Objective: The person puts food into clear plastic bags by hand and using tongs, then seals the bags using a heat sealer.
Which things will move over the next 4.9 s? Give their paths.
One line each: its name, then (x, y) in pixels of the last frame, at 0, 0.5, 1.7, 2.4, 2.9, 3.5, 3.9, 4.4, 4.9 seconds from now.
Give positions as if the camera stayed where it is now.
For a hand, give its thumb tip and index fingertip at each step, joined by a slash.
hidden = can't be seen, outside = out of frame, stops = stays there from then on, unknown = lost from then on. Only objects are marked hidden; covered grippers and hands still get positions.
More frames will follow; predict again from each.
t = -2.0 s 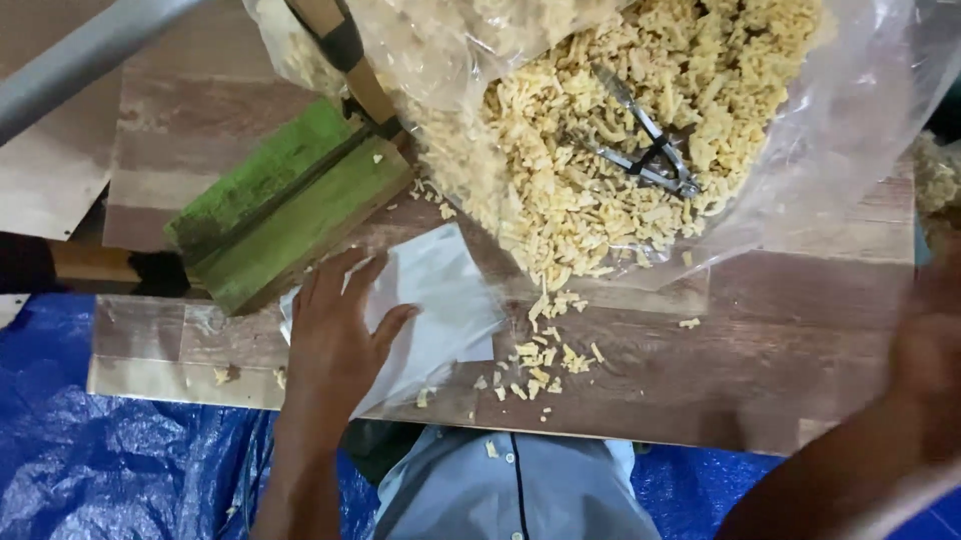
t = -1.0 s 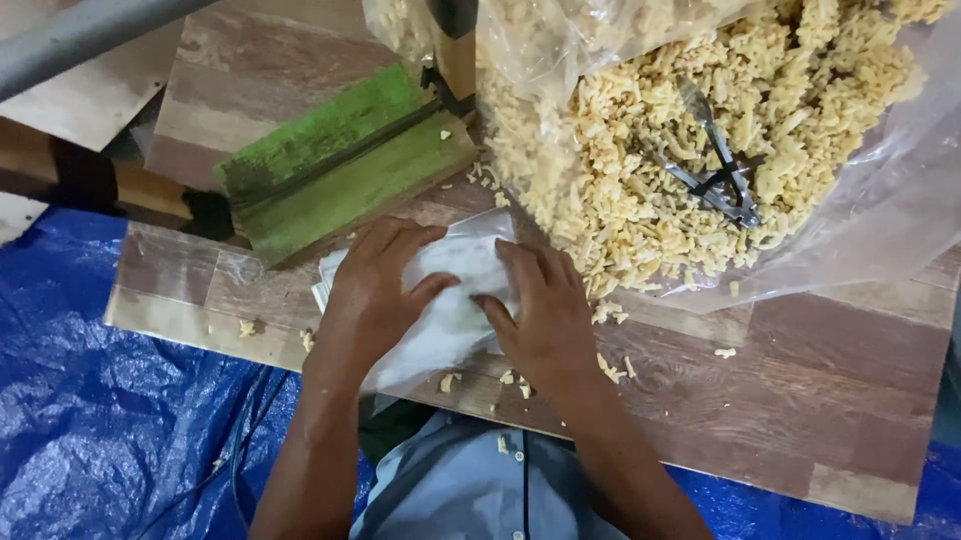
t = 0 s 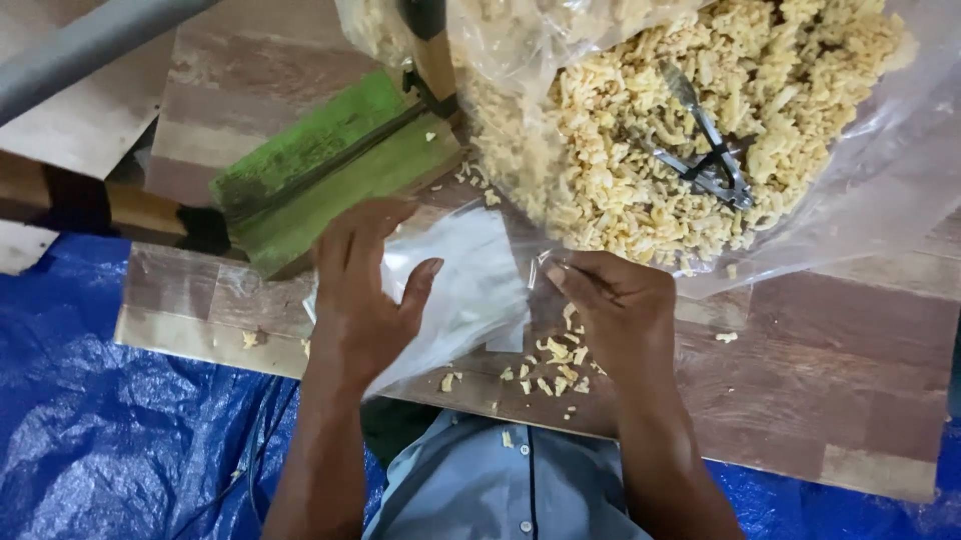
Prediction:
metal tongs with black grips: (700, 150) (700, 150) (680, 132) (769, 105) outside (748, 186) (656, 179) (746, 181) (684, 253)
small clear plastic bag: (480, 285) (475, 309) (510, 289) (500, 305) (497, 312) (477, 301) (523, 272) (575, 247) (567, 227)
clump of yellow fried snack: hidden hidden hidden hidden hidden hidden hidden (672, 110) (602, 155)
left hand: (435, 257)/(408, 212) (475, 291)/(476, 276) (494, 285)/(506, 262) (474, 293)/(484, 273) (475, 307)/(485, 279) (440, 286)/(458, 250) (497, 272)/(517, 225) (545, 249)/(574, 201) (556, 217)/(566, 168)
right hand: (551, 268)/(546, 269) (488, 324)/(514, 334) (685, 177)/(715, 133) (752, 136)/(776, 130) (728, 38)/(754, 30) (746, 231)/(767, 165) (652, 217)/(686, 181) (771, 229)/(758, 205) (720, 328)/(734, 251)

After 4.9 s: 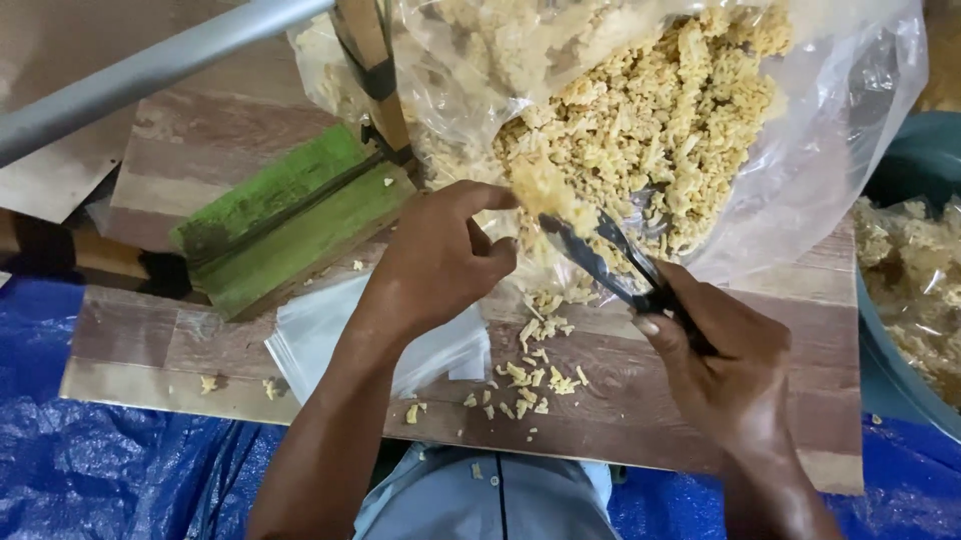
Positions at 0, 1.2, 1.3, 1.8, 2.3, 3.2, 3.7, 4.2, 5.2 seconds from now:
metal tongs with black grips: (623, 270) (603, 188) (565, 167) (632, 132) (562, 137) (675, 215) (650, 214) (714, 297) (636, 290)
small clear plastic bag: (522, 252) (501, 247) (504, 254) (498, 260) (501, 264) (522, 269) (518, 264) (533, 264) (495, 233)
clump of yellow fried snack: hidden hidden hidden hidden hidden (552, 168) (554, 177) (588, 250) hidden
left hand: (512, 243)/(519, 202) (486, 257)/(500, 197) (488, 263)/(503, 204) (485, 279)/(499, 215) (490, 289)/(504, 227) (507, 285)/(527, 229) (512, 281)/(526, 223) (528, 273)/(543, 212) (587, 258)/(608, 258)
right hand: (654, 328)/(660, 263) (593, 205)/(615, 172) (557, 190)/(590, 176) (613, 157)/(650, 160) (547, 162)/(582, 121) (669, 250)/(688, 202) (666, 250)/(667, 203) (769, 328)/(737, 277) (659, 322)/(640, 292)

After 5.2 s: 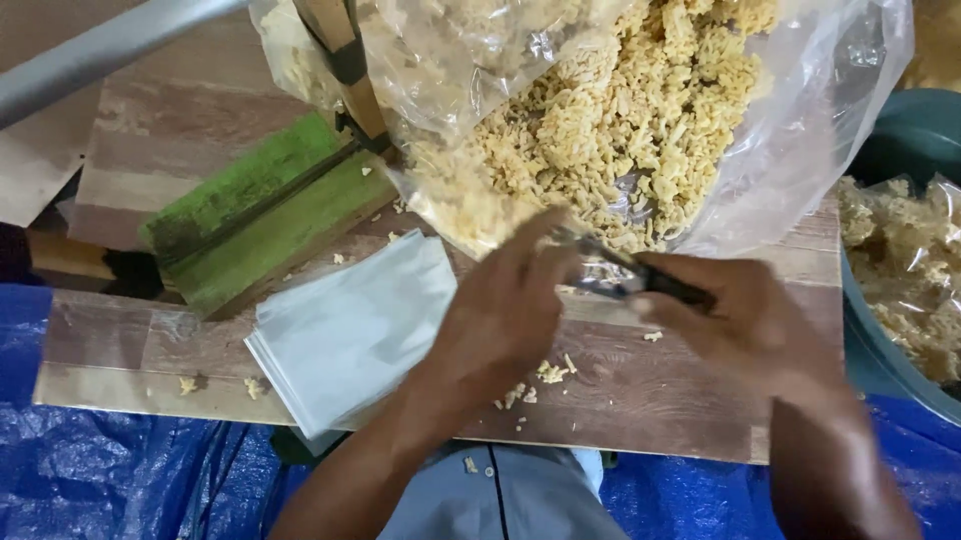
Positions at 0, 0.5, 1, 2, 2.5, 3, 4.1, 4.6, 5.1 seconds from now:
metal tongs with black grips: (623, 273) (628, 177) (658, 183) (640, 293) (650, 282) (587, 267) (690, 187) (603, 161) (600, 147)
small clear plastic bag: (478, 218) (441, 224) (474, 219) (471, 216) (469, 243) (480, 239) (493, 232) (457, 259) (467, 265)
left hand: (571, 240)/(594, 241) (479, 267)/(496, 213) (478, 234)/(507, 170) (559, 269)/(602, 208) (570, 298)/(635, 285) (425, 255)/(376, 196) (433, 262)/(429, 221) (384, 278)/(419, 241) (399, 289)/(415, 286)
right hand: (646, 305)/(627, 275) (645, 192)/(642, 223) (703, 215)/(687, 248) (654, 327)/(635, 274) (639, 316)/(647, 340) (635, 285)/(611, 265) (723, 234)/(718, 195) (596, 204)/(630, 193) (603, 178)/(627, 155)

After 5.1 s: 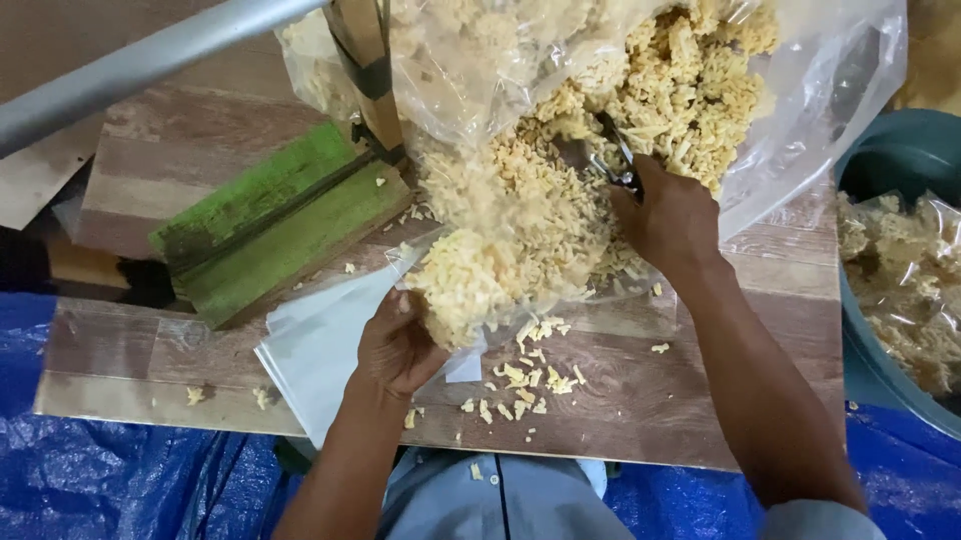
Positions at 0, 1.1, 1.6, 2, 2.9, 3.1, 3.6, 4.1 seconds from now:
metal tongs with black grips: (608, 159) (691, 210) (682, 237) (724, 172) (685, 179) (681, 176) (684, 216) (660, 177)
small clear plastic bag: (480, 273) (510, 250) (529, 265) (513, 253) (510, 260) stops
left hand: (413, 297)/(429, 293) (448, 273)/(443, 276) (474, 288)/(479, 250) (445, 279)/(458, 257) (435, 293)/(447, 267) (444, 283)/(448, 267) (444, 281)/(454, 256) (432, 292)/(475, 251)
right hand: (611, 189)/(635, 167) (734, 265)/(709, 219) (718, 270)/(687, 215) (754, 240)/(729, 156) (676, 203)/(698, 195) (682, 200)/(694, 216) (687, 248)/(710, 235) (634, 255)/(645, 223)

